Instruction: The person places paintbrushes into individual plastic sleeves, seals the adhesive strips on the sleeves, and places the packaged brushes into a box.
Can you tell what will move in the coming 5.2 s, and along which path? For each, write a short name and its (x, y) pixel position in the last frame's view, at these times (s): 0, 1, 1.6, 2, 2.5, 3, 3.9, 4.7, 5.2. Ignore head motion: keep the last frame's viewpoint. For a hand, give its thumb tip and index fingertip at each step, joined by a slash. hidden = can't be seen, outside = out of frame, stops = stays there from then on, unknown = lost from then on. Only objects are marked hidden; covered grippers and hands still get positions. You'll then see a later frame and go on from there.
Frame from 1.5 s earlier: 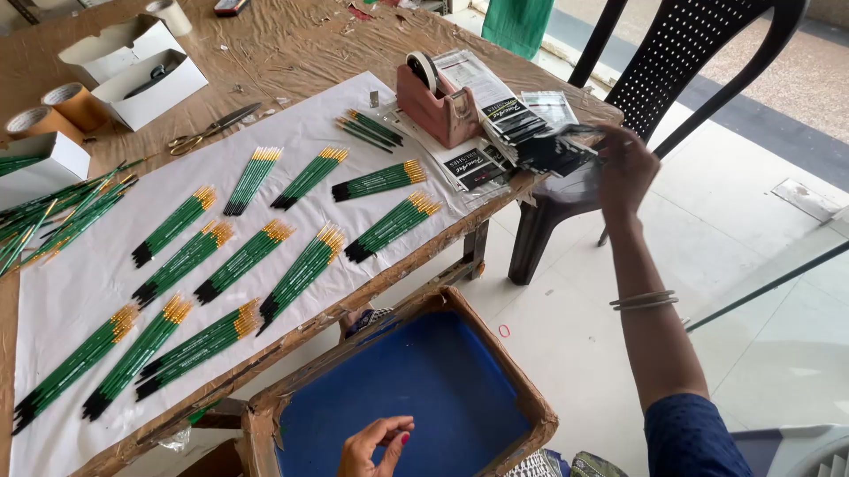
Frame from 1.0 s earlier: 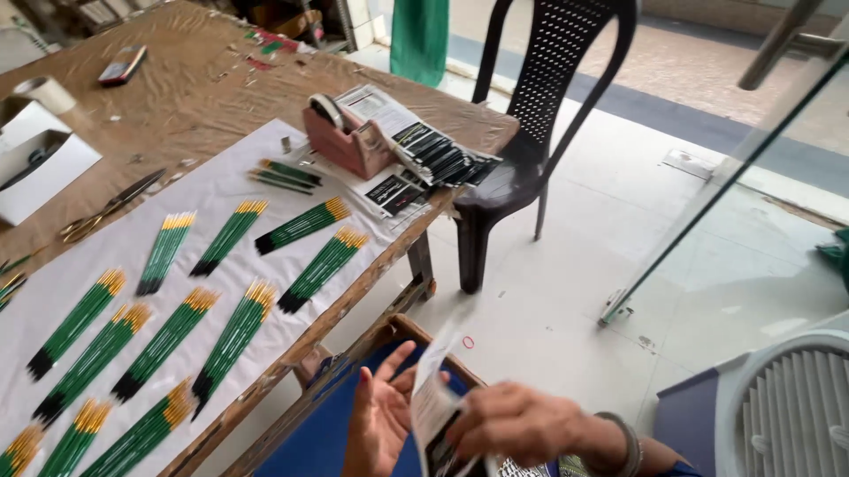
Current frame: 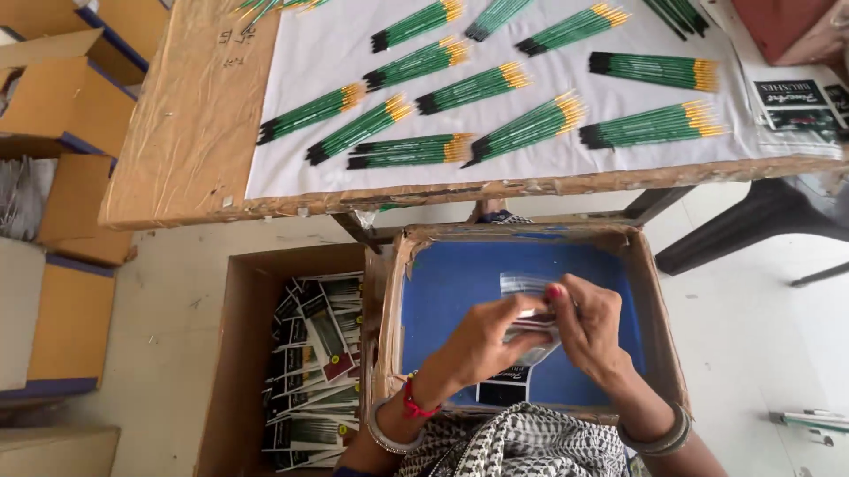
clear printed plastic sleeve: (520, 342) (479, 337) (510, 313) (502, 243) (509, 232) (511, 316) (532, 326) (528, 337) (525, 337)
clear printed plastic sleeve: hidden hidden hidden hidden hidden (489, 281) (511, 274) (513, 275) (496, 274)
bunch of green paintbrushes: (650, 126) (615, 135) (730, 92) (585, 208) (534, 235) hidden hidden hidden hidden
left hand: (544, 339)/(544, 308) (469, 332)/(465, 321) (502, 307)/(497, 287) (517, 265)/(520, 251) (528, 267)/(511, 257) (507, 304)/(497, 289) (523, 273)/(532, 256) (508, 301)/(525, 276) (497, 291)/(506, 275)
right hand: (553, 280)/(555, 299) (621, 156)/(603, 122) (740, 66)/(711, 106) (553, 203)/(547, 233) (554, 174)/(531, 174) (506, 348)/(504, 331) (570, 278)/(576, 262) (622, 237)/(620, 224) (569, 290)/(570, 287)

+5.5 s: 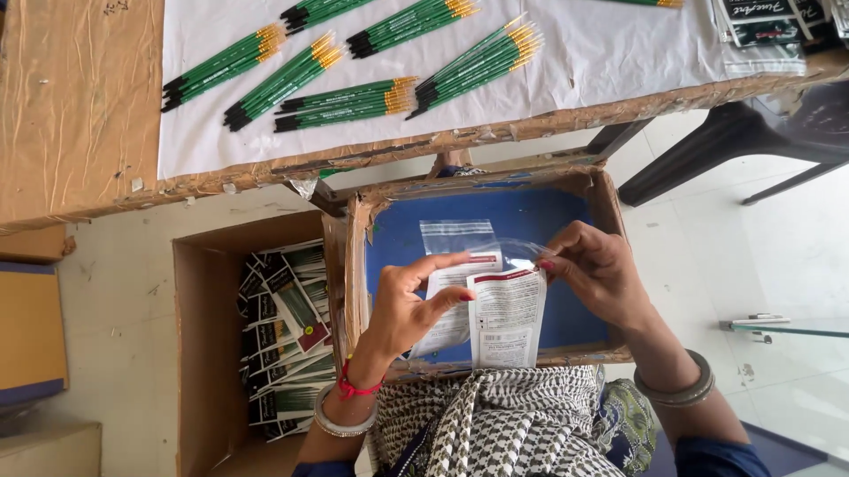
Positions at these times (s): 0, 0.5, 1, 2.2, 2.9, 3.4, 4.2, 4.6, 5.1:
clear printed plastic sleeve: (507, 315) (512, 327) (494, 311) (535, 284) stops
clear printed plastic sleeve: (448, 294) (445, 338) (434, 307) (407, 295) (450, 282) (472, 289) (501, 220) (521, 205) (487, 281)
bunch of green paintbrushes: (475, 66) (475, 66) (475, 66) (460, 103) (633, 45) (547, 84) (551, 159) hidden hidden
left hand: (469, 287)/(470, 260) (466, 301)/(478, 296) (464, 290)/(446, 277) (375, 264)/(361, 248) (431, 231)/(417, 197) (509, 214)/(501, 190) (526, 185)/(511, 179) (537, 220)/(531, 216) (474, 239)/(475, 222)
right hand: (550, 259)/(552, 260) (554, 284)/(548, 286) (509, 315)/(501, 287) (479, 122)/(458, 79) (607, 43)/(604, 98) (479, 78)/(508, 117) (711, 139)/(574, 9) (508, 266)/(503, 239) (493, 335)/(490, 337)

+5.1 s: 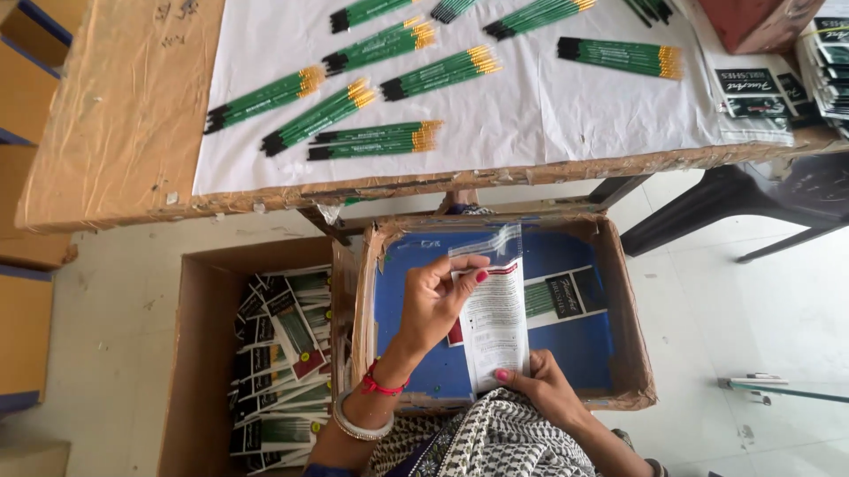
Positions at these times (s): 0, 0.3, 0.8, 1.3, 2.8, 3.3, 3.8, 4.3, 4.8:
clear printed plastic sleeve: (494, 321) (523, 291) (528, 306) (532, 285) (462, 337) (524, 303) (571, 279) stops
bunch of green paintbrushes: hidden hidden hidden hidden hidden (495, 307) (522, 282) stops
left hand: (486, 279)/(488, 262) (504, 281)/(521, 276) (515, 304)/(528, 274) (501, 280)/(509, 262) (452, 317)/(454, 311) (478, 274)/(492, 264) (782, 84)/(778, 84) (779, 58)/(765, 63) (790, 99)/(768, 111)
right hand: (498, 375)/(495, 377) (550, 300)/(557, 278) (544, 278)/(541, 263) (553, 288)/(549, 280) (508, 384)/(488, 299) (511, 348)/(496, 295) (781, 130)/(819, 92) (780, 124)/(806, 95) (753, 126)/(758, 105)

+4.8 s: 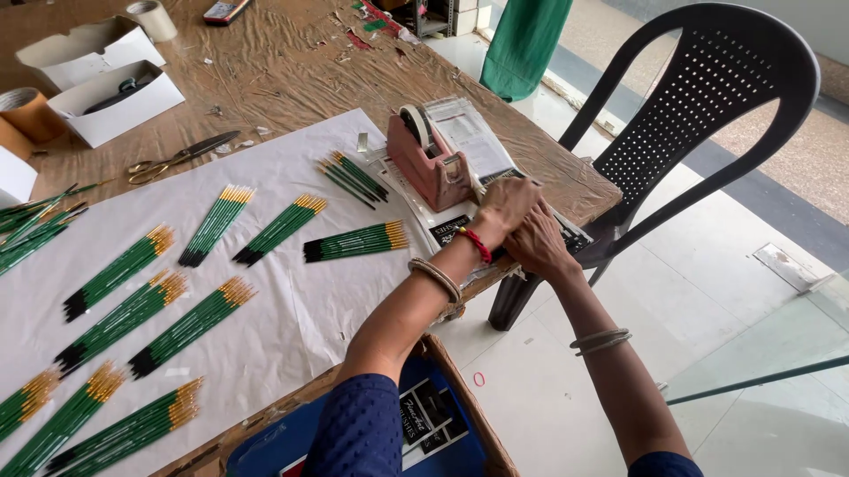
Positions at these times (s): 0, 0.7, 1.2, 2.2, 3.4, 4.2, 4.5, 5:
clear printed plastic sleeve: (484, 166) (553, 282) (464, 396) outside outside (286, 442) (251, 451) (379, 414)
bunch of green paintbrushes: (356, 242) (356, 242) (356, 242) (356, 242) (362, 218) (254, 408) hidden hidden
left hand: (522, 188)/(513, 200) (566, 356)/(574, 327) (471, 408)/(477, 378) outside/(341, 457) outside/(327, 453) (312, 446)/(302, 425) (299, 443)/(285, 432) outside/(200, 420)
right hand: (498, 226)/(496, 206) (511, 242)/(520, 218) (540, 411)/(467, 389) (350, 401)/(364, 420) (372, 227)/(388, 225) (260, 374)/(268, 378) (255, 459)/(244, 423) (388, 446)/(382, 430)

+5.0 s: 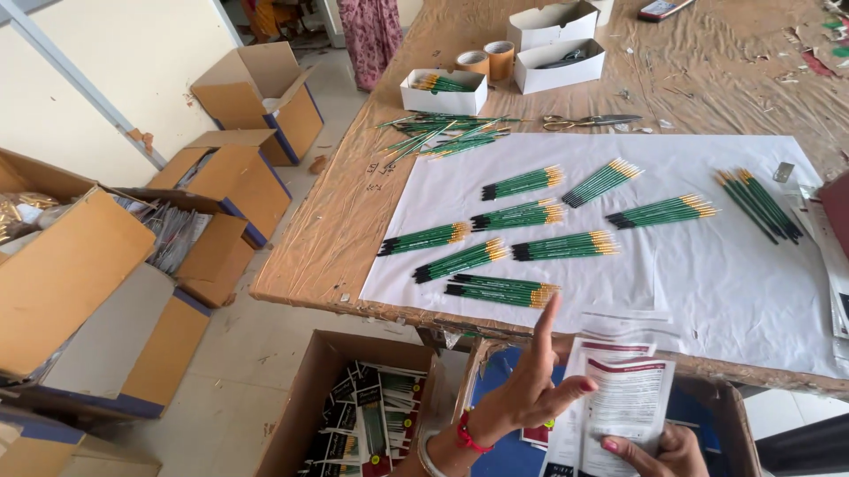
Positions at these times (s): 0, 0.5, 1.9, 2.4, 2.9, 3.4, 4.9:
clear printed plastic sleeve: (626, 411) (579, 438) (608, 427) (607, 425) (598, 416) (598, 475) (598, 475)
clear printed plastic sleeve: (584, 391) (565, 383) (583, 366) (580, 372) (541, 341) (552, 398) hidden
bunch of green paintbrushes: (501, 290) (501, 290) (501, 290) (501, 290) (501, 290) (501, 290) (617, 331)
left hand: (595, 396)/(569, 313) (577, 375)/(585, 370) (590, 393)/(592, 381) (584, 410)/(591, 397) (561, 369)/(552, 348) (563, 427)/(564, 390) (573, 380)/(579, 353)
right hand: (610, 443)/(608, 425) (606, 440)/(592, 448) (675, 417)/(666, 410) (671, 433)/(662, 418) (607, 432)/(601, 409) (583, 375)/(584, 396) (590, 333)/(601, 360)

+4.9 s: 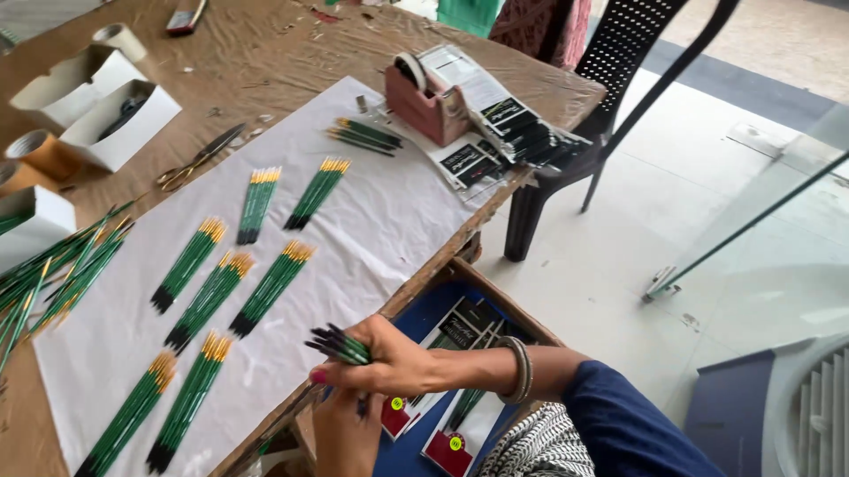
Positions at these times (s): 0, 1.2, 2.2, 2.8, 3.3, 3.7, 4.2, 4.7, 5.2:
clear printed plastic sleeve: hidden (408, 410) (388, 375) (387, 383) (390, 370) (387, 382) (388, 395) (409, 401) (454, 373)
bunch of green paintbrushes: (345, 348) hidden hidden hidden hidden hidden hidden (411, 395) (446, 371)
left hand: (379, 389)/(364, 367) (369, 402)/(361, 385) (354, 405)/(347, 381) (361, 403)/(354, 378) (344, 401)/(343, 376) (334, 415)/(333, 407) (337, 431)/(335, 423) (330, 346)/(338, 328) (492, 148)/(489, 140)
right hand: (325, 377)/(358, 379) (423, 438)/(415, 438) (458, 255)/(450, 260) (357, 383)/(362, 374) (402, 356)/(380, 335) (401, 360)/(398, 362) (405, 372)/(389, 374) (434, 389)/(391, 381) (494, 187)/(501, 144)

